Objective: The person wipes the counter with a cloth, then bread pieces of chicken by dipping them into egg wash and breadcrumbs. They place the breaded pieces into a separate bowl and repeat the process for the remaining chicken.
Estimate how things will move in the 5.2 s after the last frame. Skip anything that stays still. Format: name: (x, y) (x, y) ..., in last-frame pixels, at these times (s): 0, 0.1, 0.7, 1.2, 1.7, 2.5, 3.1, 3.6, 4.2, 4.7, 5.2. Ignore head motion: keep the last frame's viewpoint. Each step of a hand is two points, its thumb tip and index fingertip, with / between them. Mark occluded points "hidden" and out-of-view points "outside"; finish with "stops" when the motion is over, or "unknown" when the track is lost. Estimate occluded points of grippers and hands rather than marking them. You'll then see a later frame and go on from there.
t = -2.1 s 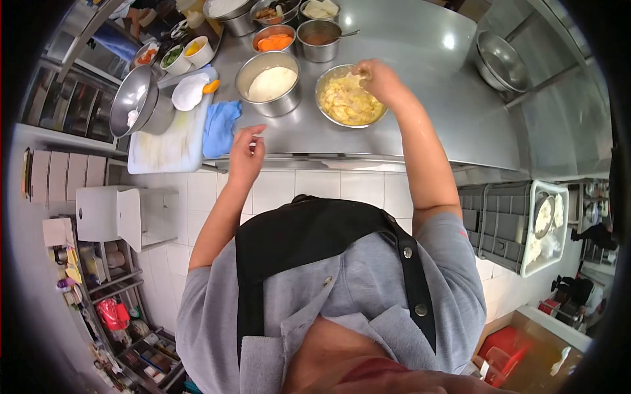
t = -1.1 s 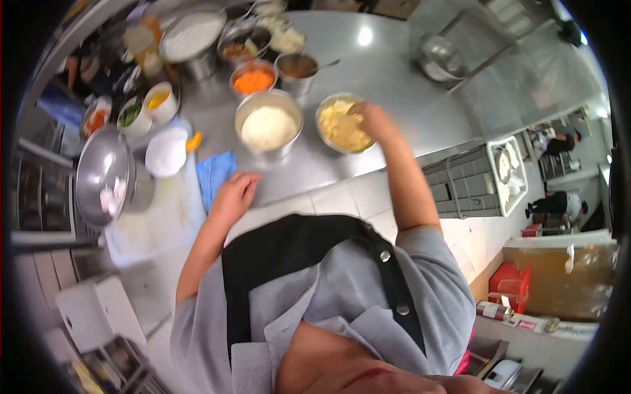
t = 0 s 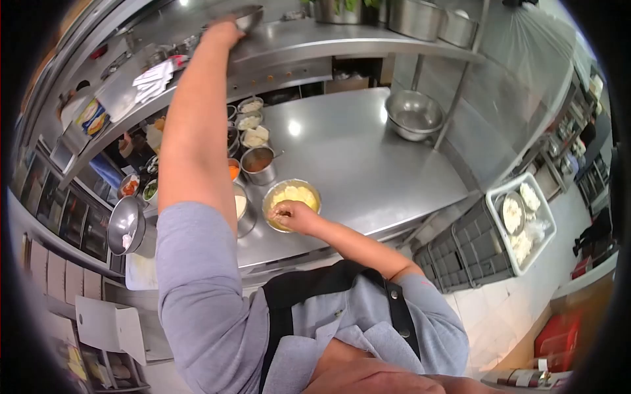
small shallow steel bowl: (240, 20) (244, 24) (341, 138) (157, 214) (152, 241) (313, 158) (295, 157) (282, 159) (288, 159) (282, 176) (275, 183)
steel bowl of chicken in egg wash: (292, 205) (292, 205) (292, 205) (292, 205) (292, 205) (292, 205) (292, 205) (292, 205) (290, 227) (279, 241) (282, 242)
left hand: (241, 33)/(233, 20) (242, 24)/(237, 18) (295, 194)/(307, 179) (170, 240)/(170, 236) (158, 257)/(165, 252) (306, 165)/(308, 158) (278, 159)/(286, 153) (266, 228)/(262, 223) (271, 246)/(267, 243) (247, 257)/(248, 254) (224, 259)/(222, 249)
right hand: (277, 219)/(273, 216) (281, 222)/(277, 219) (284, 222)/(279, 217) (289, 219)/(282, 212) (278, 210)/(274, 202) (348, 197)/(347, 195) (373, 192)/(371, 189) (314, 190)/(312, 186) (290, 172)/(290, 167) (279, 190)/(281, 188) (281, 189)/(276, 185)

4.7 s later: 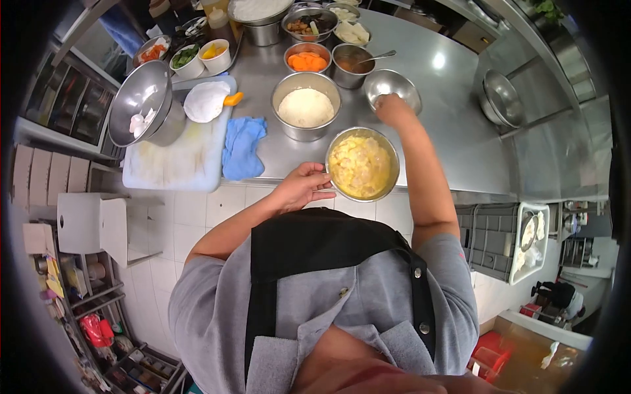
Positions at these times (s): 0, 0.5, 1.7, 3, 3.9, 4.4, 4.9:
blue cloth: (244, 148) (244, 148) (249, 143) (262, 153) (256, 123) (253, 123) (249, 125)
left hand: (328, 177)/(326, 171) (285, 168)/(284, 154) (252, 137)/(251, 126) (252, 167)/(270, 159) (265, 138)/(268, 117) (262, 137)/(265, 117) (260, 138)/(263, 118)
right hand: (381, 108)/(378, 105) (392, 109)/(384, 102) (374, 160)/(374, 150) (401, 132)/(390, 122) (338, 96)/(343, 95) (327, 111)/(332, 100) (317, 107)/(318, 94)

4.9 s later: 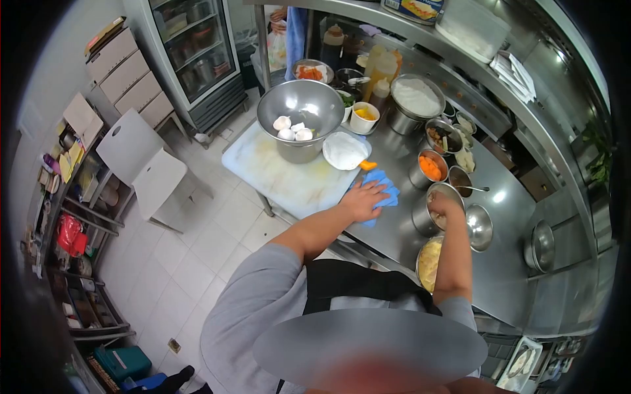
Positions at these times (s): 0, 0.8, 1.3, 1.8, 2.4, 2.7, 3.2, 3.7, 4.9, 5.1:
right hand: (428, 208)/(429, 198) (430, 218)/(434, 205) (436, 213)/(431, 206) (441, 205)/(440, 202) (432, 208)/(439, 202) (443, 208)/(443, 207) (441, 195)/(439, 199) (430, 210)/(440, 200) (433, 202)/(435, 203) (433, 212)/(441, 205)

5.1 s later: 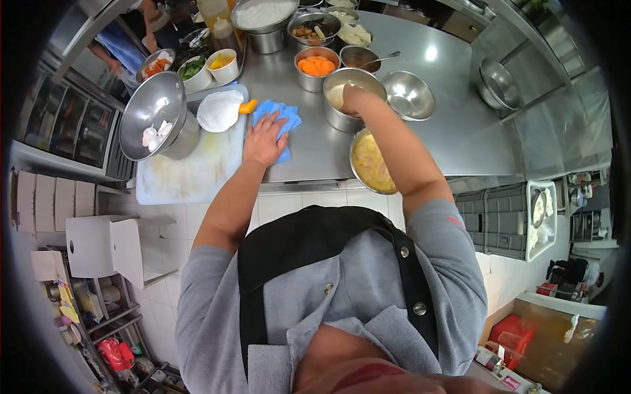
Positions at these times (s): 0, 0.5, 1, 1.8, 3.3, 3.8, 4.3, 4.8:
coated chicken piece: (347, 102) (348, 103) (350, 104) hidden (360, 101) (352, 104) (355, 104) (359, 103)
left hand: (284, 136)/(285, 120) (284, 135)/(285, 119) (330, 146)/(320, 141) (303, 118)/(295, 112) (277, 118)/(276, 107) stops
right hand: (344, 107)/(350, 95) (353, 95)/(356, 90) (342, 97)/(344, 100) (348, 101)/(349, 90) (354, 92)/(354, 88) (346, 93)/(347, 97) (348, 102)/(348, 96) (353, 94)/(351, 84)

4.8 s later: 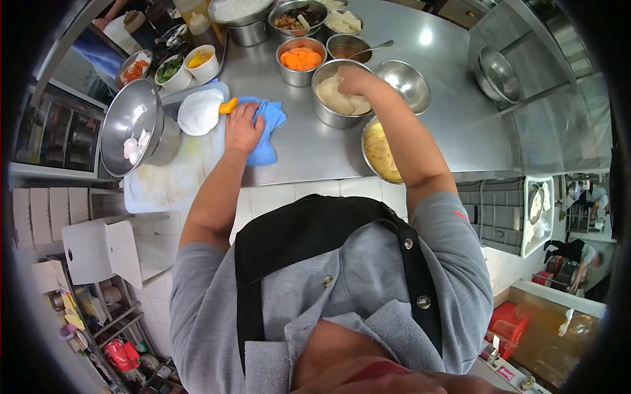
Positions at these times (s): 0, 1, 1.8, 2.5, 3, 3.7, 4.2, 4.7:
coated chicken piece: (347, 98) hidden (393, 92) (398, 91) stops
coated chicken piece: hidden hidden hidden hidden hidden (420, 127) (405, 147) (359, 66)
right hand: (340, 88)/(339, 76) (339, 91)/(342, 83) (395, 86)/(397, 81) (375, 148)/(378, 132) (378, 150)/(373, 142) (427, 126)/(423, 119) (415, 130)/(401, 131) (371, 56)/(362, 58)

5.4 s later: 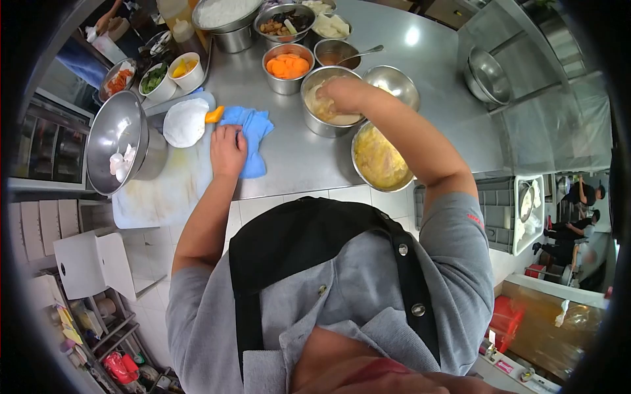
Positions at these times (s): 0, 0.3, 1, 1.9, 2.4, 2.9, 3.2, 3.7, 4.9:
coated chicken piece: (323, 101) (327, 112) (334, 111) (337, 108) (336, 108) (336, 109) (336, 103) hidden hidden
right hand: (336, 106)/(321, 98) (337, 120)/(322, 108) (333, 96)/(327, 84) (332, 108)/(325, 98) (332, 99)/(326, 85) (325, 96)/(324, 100) (323, 97)/(322, 97) (330, 108)/(329, 92) (328, 107)/(333, 93)

